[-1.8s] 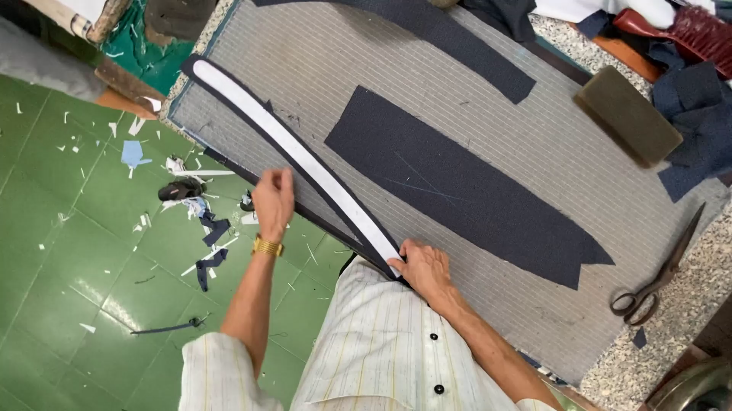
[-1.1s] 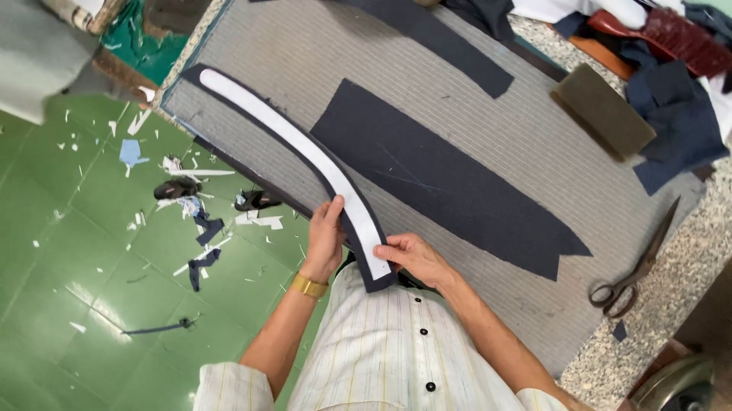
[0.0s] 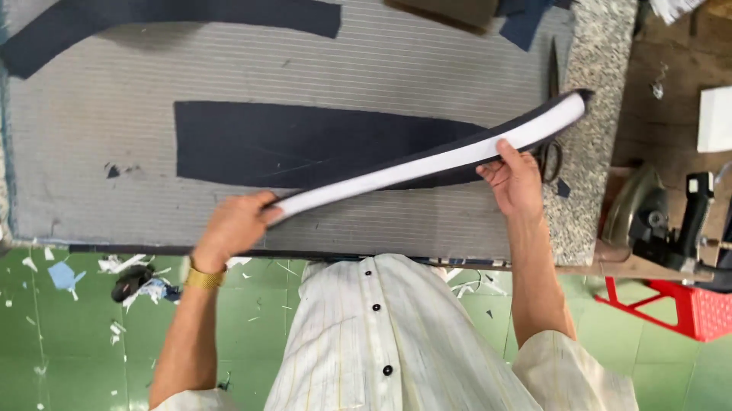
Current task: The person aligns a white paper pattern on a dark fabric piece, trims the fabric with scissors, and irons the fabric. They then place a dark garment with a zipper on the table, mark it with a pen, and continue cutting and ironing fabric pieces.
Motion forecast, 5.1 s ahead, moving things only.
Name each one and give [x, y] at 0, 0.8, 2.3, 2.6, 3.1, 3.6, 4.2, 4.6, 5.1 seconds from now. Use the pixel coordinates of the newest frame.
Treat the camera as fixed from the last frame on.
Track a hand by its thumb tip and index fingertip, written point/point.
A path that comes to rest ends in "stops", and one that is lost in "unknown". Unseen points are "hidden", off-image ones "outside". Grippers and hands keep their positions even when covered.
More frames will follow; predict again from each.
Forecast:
curved dark fabric strip with white pattern: [429, 166] [341, 176] [291, 178] stops
large metal tailor's scissors: [552, 120] [552, 120] [552, 120] [552, 120] [552, 120] [552, 131] [503, 256] [478, 234] [480, 226]
left hand: [281, 214]/[280, 209] [205, 166]/[200, 150] [140, 161]/[142, 172] [140, 161]/[139, 170] [175, 155]/[155, 146] [375, 207]/[371, 180] [367, 203]/[366, 179] stops
right hand: [501, 146]/[496, 148] [486, 166]/[488, 179] [467, 172]/[468, 178] [469, 171]/[470, 181] [537, 169]/[550, 157] [538, 169]/[551, 148] [518, 281]/[493, 289] [470, 260]/[467, 257] [476, 249]/[472, 245]

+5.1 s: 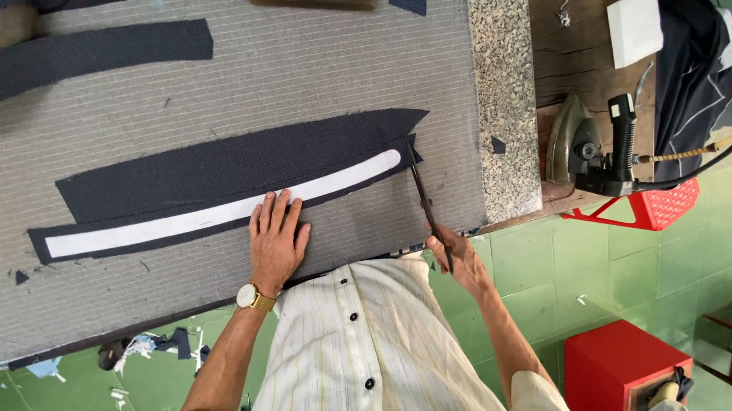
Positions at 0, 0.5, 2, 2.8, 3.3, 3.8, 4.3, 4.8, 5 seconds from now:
large metal tailor's scissors: [428, 212] [429, 213] [420, 171] [474, 56] [475, 68] stops
small dark fabric offcuts: hidden hidden hidden [437, 107] [417, 142] [417, 150] [497, 302] hidden hidden
left hand: [309, 224]/[300, 202] [309, 223]/[300, 201] [309, 224]/[300, 202] [311, 222]/[304, 201] [313, 221]/[304, 198] [315, 219]/[307, 197] [323, 226]/[316, 204] [396, 183]/[385, 176] [404, 172]/[392, 167]
right hand: [428, 238]/[426, 231] [423, 243]/[429, 233] [413, 201]/[414, 213] [470, 100]/[477, 82] [427, 142]/[422, 137] [420, 152]/[420, 149] [499, 301]/[493, 302] [505, 275]/[502, 265] [519, 251]/[515, 241]

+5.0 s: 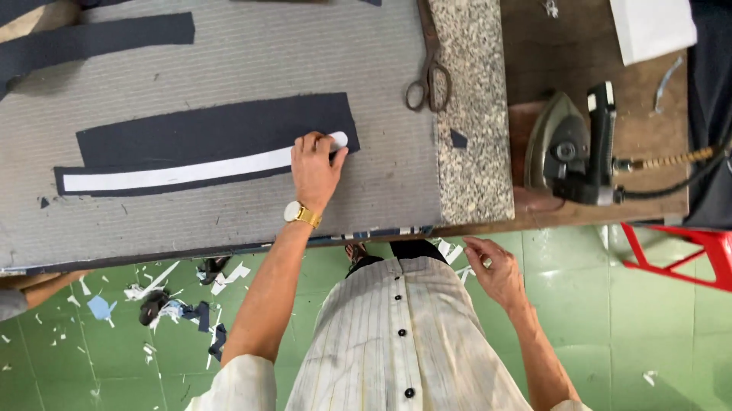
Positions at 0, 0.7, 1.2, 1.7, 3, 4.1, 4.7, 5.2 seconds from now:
steam iron with black handle: [572, 151] [572, 151] [572, 151] [572, 151] [572, 151] [363, 166] [368, 144] [376, 143]
left hand: [345, 151]/[330, 144] [340, 150]/[333, 147] [342, 153]/[332, 145] [337, 151]/[332, 146] [311, 212]/[302, 199] [241, 180]/[229, 165] [239, 172]/[229, 158] [253, 42]/[235, 15]
right hand: [467, 253]/[464, 241] [445, 225]/[439, 216] [445, 223]/[440, 214] [445, 223]/[440, 215] [577, 143]/[617, 110] [327, 165]/[347, 155] [337, 161]/[355, 155] [342, 158]/[360, 158]

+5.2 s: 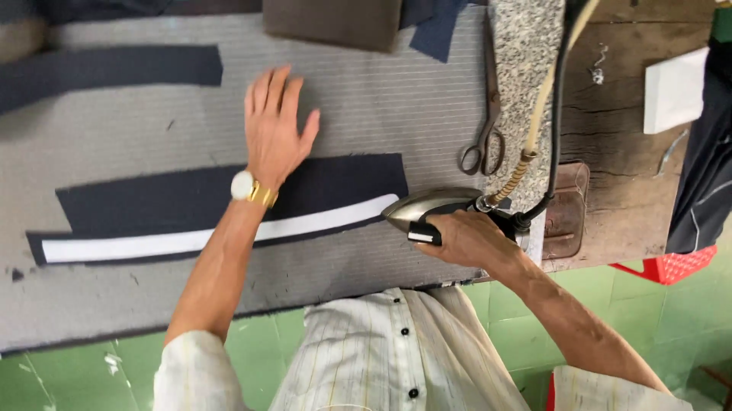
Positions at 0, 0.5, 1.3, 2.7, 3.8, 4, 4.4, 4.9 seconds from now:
steam iron with black handle: [440, 217] [441, 218] [453, 225] [601, 231] [590, 213] stops
brown rectangular pressing block: [332, 21] [316, 124] [295, 254] [368, 219] [312, 77] stops
dark garment with white stitched seams: [703, 160] [703, 160] [703, 160] [703, 160] [703, 160] [703, 160] [703, 160] outside
right hand: [418, 245]/[430, 239] [416, 247]/[434, 237] [425, 249]/[443, 253] [596, 199]/[609, 238] [454, 385]/[453, 380] [499, 380]/[494, 377] [662, 304]/[660, 300] outside

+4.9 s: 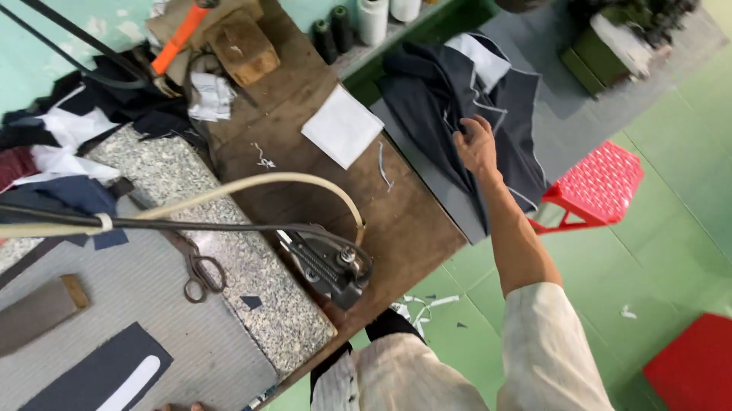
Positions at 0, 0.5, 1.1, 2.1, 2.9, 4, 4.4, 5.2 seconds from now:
dark garment with white stitched seams: [463, 114] [461, 119] [467, 287] outside outside outside outside outside
right hand: [456, 132]/[462, 119] [465, 127]/[479, 119] outside/[455, 409] outside outside outside outside outside

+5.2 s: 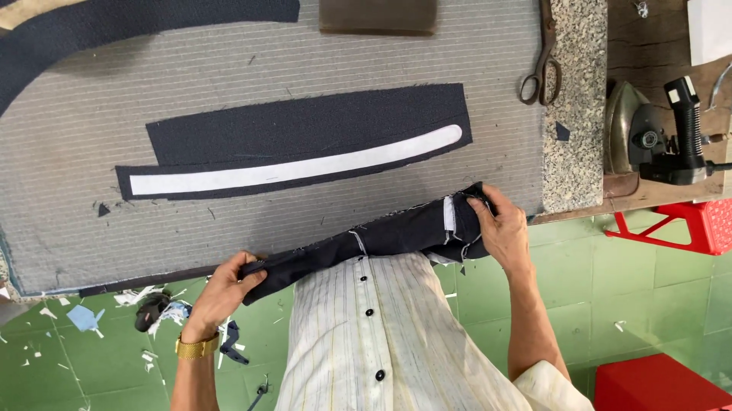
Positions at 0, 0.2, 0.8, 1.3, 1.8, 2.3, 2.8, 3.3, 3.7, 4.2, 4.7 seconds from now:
dark garment with white stitched seams: [372, 240] [366, 240] [326, 215] [352, 209] [322, 219] [321, 217] [308, 222] [325, 223] [312, 227] stops
left hand: [267, 273]/[261, 269] [251, 272]/[241, 268] [218, 203]/[209, 207] [209, 205]/[214, 210] [198, 201]/[199, 210] [282, 185]/[260, 168] [416, 182]/[422, 161] [418, 181]/[422, 158] [414, 170]/[410, 168] unknown
right hand: [475, 202]/[474, 191] [475, 200]/[474, 188] [437, 166]/[447, 161] [441, 162]/[450, 154] [433, 168]/[439, 159] [431, 165]/[438, 158] [432, 165]/[439, 159] [420, 157]/[440, 148] outside unknown

